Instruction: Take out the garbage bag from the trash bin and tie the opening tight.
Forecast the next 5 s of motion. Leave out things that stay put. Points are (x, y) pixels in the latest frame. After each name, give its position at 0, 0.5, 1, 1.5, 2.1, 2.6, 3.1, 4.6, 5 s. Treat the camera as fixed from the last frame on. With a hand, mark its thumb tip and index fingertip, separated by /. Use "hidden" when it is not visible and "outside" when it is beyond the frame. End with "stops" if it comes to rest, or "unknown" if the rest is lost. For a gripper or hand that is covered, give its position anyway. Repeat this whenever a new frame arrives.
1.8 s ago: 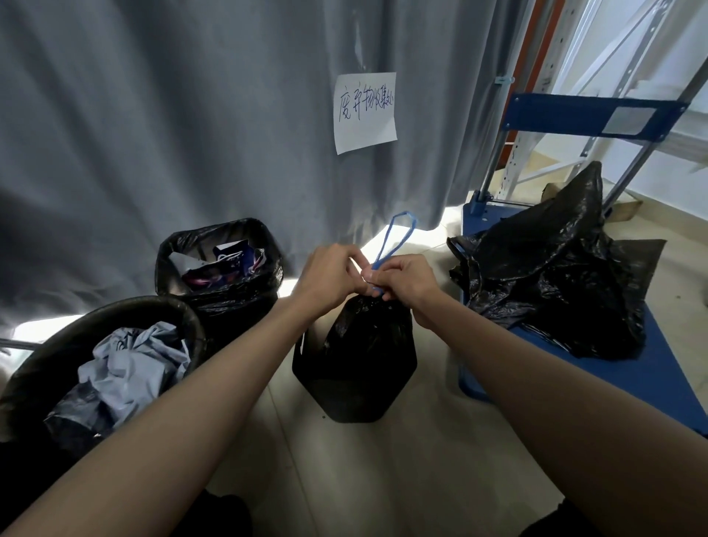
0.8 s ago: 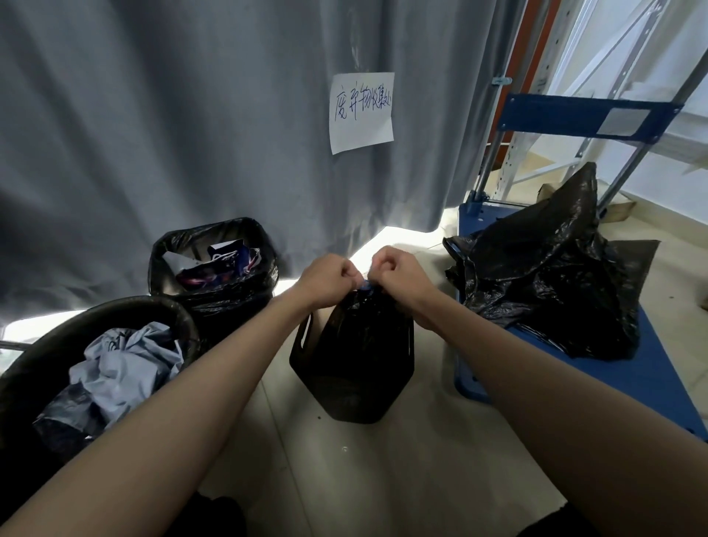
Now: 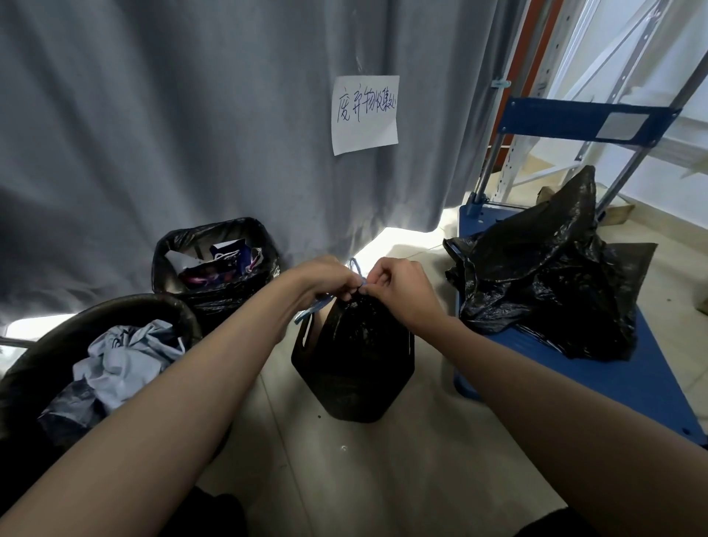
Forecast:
black garbage bag with blue drawstring: (367, 332) (359, 334) (361, 329) (365, 328) (355, 290) (358, 332) (378, 326) (362, 220) (375, 191)
dark rectangular trash bin: (353, 370) (353, 370) (353, 370) (353, 370) (342, 340) (345, 377) (355, 349) (364, 346) (364, 346)
left hand: (356, 286)/(360, 291) (317, 272)/(332, 273) (350, 294)/(333, 296) (339, 296)/(348, 301) (325, 242)/(340, 247) (334, 297)/(330, 281) (309, 337)/(297, 339) (366, 140)/(354, 125) (364, 126)/(359, 131)
right hand: (362, 291)/(372, 289) (383, 307)/(378, 311) (385, 300)/(379, 280) (377, 290)/(378, 291) (374, 236)/(373, 233) (374, 269)/(371, 269) (389, 266)/(384, 264) (408, 78)/(401, 71) (403, 111)/(400, 109)

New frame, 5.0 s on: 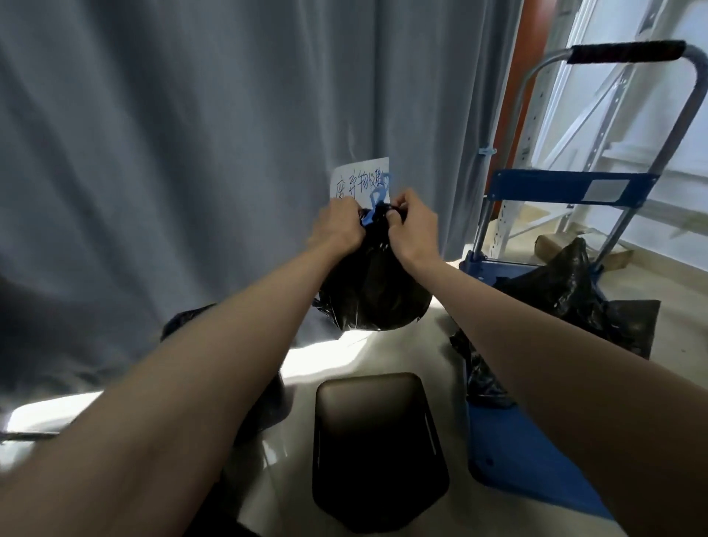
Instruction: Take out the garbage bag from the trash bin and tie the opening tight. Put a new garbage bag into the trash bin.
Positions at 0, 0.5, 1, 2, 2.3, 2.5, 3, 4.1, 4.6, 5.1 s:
black garbage bag with blue drawstring: (374, 277) (386, 300) (389, 328) (399, 342) stops
empty black garbage bag: (553, 290) (553, 290) (553, 290) (528, 315) (525, 318) (524, 317) (476, 316) (371, 351) (388, 395) (386, 409)
left hand: (359, 222)/(355, 225) (364, 263)/(368, 266) (380, 313)/(376, 287) (505, 348)/(493, 331) (510, 364)/(495, 340) (500, 332)/(498, 328) (480, 232)/(465, 226) (363, 269)/(349, 287) (365, 351)/(356, 319) (337, 354)/(346, 327)
right hand: (395, 210)/(392, 210) (395, 256)/(392, 256) (391, 312)/(389, 299) (541, 344)/(542, 322) (552, 352)/(555, 331) (554, 346)/(553, 331) (493, 272)/(489, 259) (377, 313)/(374, 311) (384, 342)/(390, 336) (387, 380)/(396, 350)

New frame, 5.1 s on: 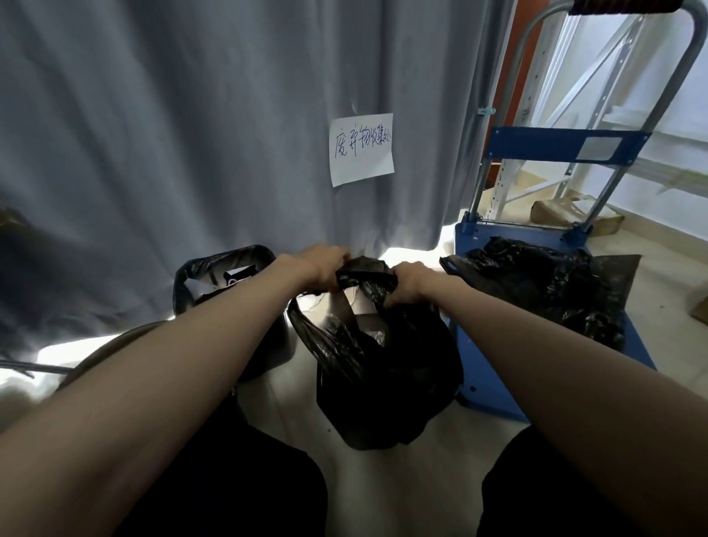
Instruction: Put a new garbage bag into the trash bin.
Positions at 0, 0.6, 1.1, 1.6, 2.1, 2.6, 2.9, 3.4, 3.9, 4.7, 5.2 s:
empty black garbage bag: (382, 343) (383, 371) (384, 361) (385, 367) (385, 364) (382, 367) (381, 364) (379, 366) (372, 352) (374, 369) (371, 367)
left hand: (339, 286)/(346, 264) (349, 335)/(355, 334) (338, 296)/(346, 272) (343, 309)/(349, 306) (341, 320)/(352, 312) (332, 325)/(335, 315) (329, 325)/(337, 308) (334, 379)/(351, 366) (330, 340)/(339, 342) (325, 402)/(331, 386) (328, 414)/(327, 392)
right hand: (383, 306)/(392, 284) (386, 361)/(385, 358) (413, 289)/(411, 273) (398, 328)/(400, 324) (408, 316)/(415, 320) (425, 337)/(427, 341) (414, 321)/(415, 309) (446, 377)/(432, 367) (399, 349)/(394, 337) (425, 407)/(421, 388) (418, 393)/(427, 397)

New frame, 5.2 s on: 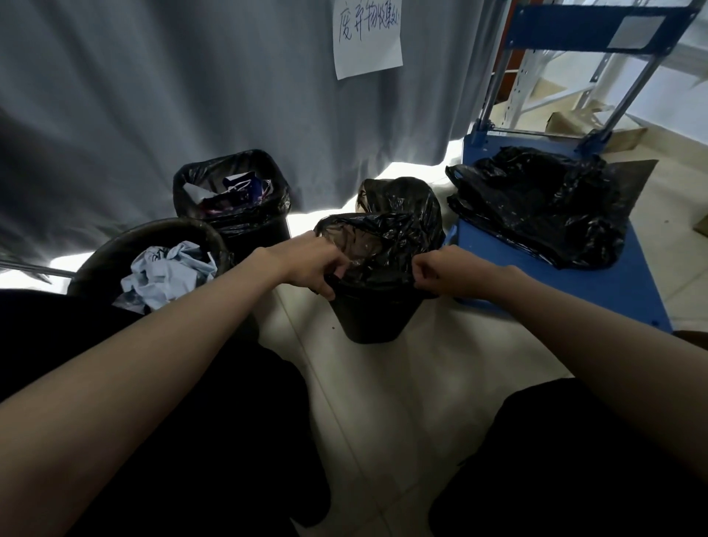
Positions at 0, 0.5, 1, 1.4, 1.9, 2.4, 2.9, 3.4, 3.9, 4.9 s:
left hand: (332, 297)/(331, 278) (332, 252)/(335, 248) (323, 275)/(325, 276) (328, 269)/(330, 272) (328, 295)/(325, 287) (326, 292)/(322, 288) (353, 288)/(324, 284) (344, 236)/(341, 208) (340, 234)/(332, 214) (360, 288)/(354, 283)
right hand: (418, 279)/(427, 282) (406, 260)/(380, 250) (418, 276)/(406, 277) (402, 278)/(387, 282) (423, 275)/(416, 267) (428, 297)/(432, 294) (443, 258)/(453, 268) (414, 245)/(413, 218) (413, 242)/(413, 210) (403, 275)/(398, 273)

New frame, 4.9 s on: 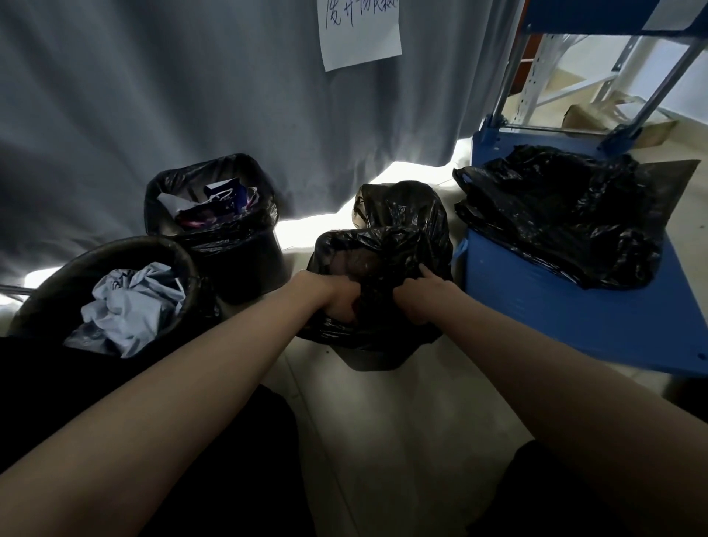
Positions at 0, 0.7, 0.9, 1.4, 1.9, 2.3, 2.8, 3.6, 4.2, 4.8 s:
dark rectangular trash bin: (374, 310) (374, 310) (374, 310) (374, 310) (374, 310) (374, 310) (374, 310) (374, 310) (373, 307) (355, 314)
empty black garbage bag: (374, 286) (370, 287) (372, 285) (373, 282) (367, 294) (366, 298) (362, 301) (374, 297) (370, 293) (345, 298)
left hand: (354, 317)/(347, 309) (346, 284)/(345, 242) (340, 281)/(335, 244) (390, 289)/(414, 264) (372, 315)/(366, 324) (333, 328)/(339, 320) (324, 297)/(306, 278) (336, 289)/(337, 240) (319, 289)/(309, 267) (296, 293)/(288, 269)
right hand: (404, 302)/(398, 297) (410, 289)/(411, 256) (418, 289)/(416, 259) (425, 298)/(415, 266) (379, 312)/(398, 328) (422, 332)/(410, 331) (393, 331)/(403, 333) (433, 297)/(430, 265) (429, 288)/(432, 278) (408, 294)/(407, 278)

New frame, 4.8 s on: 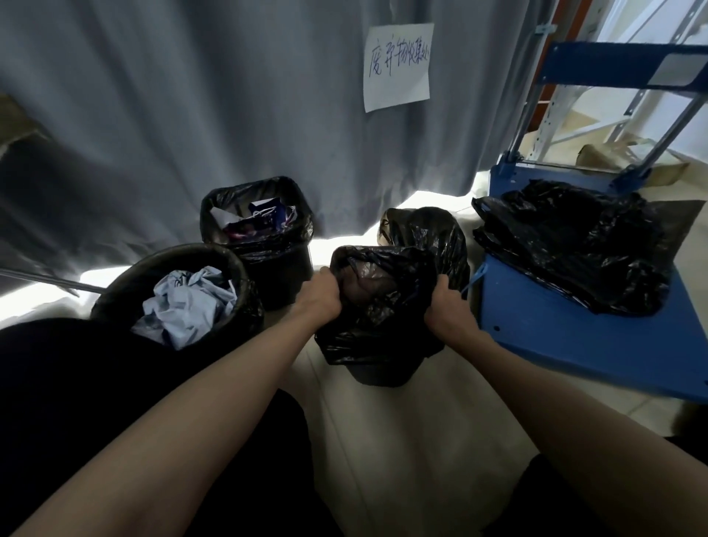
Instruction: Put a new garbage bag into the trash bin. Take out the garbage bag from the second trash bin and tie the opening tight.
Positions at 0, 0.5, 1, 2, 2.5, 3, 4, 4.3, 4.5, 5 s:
dark rectangular trash bin: (382, 322) (329, 323) (282, 327) (257, 317) stops
empty black garbage bag: (381, 302) (324, 309) (275, 313) (255, 299) stops
black lined trash bin with purple packaging: (258, 229) (258, 229) (258, 229) (257, 221) (288, 217) (350, 232) (387, 288) (408, 295) stops
left hand: (332, 299)/(325, 278) (266, 287)/(268, 269) (218, 302)/(226, 288) (243, 237)/(210, 227) (272, 226)/(242, 220) (330, 235)/(307, 229) (360, 295)/(332, 266) (379, 295)/(356, 268) (372, 286)/(358, 271) (347, 295)/(358, 301)
right hand: (432, 306)/(432, 292) (377, 302)/(378, 264) (326, 302)/(326, 264) (297, 218)/(305, 219) (332, 214)/(339, 205) (389, 231)/(402, 219) (424, 305)/(449, 268) (450, 315)/(473, 283) (467, 293)/(479, 284) (477, 326)/(472, 326)

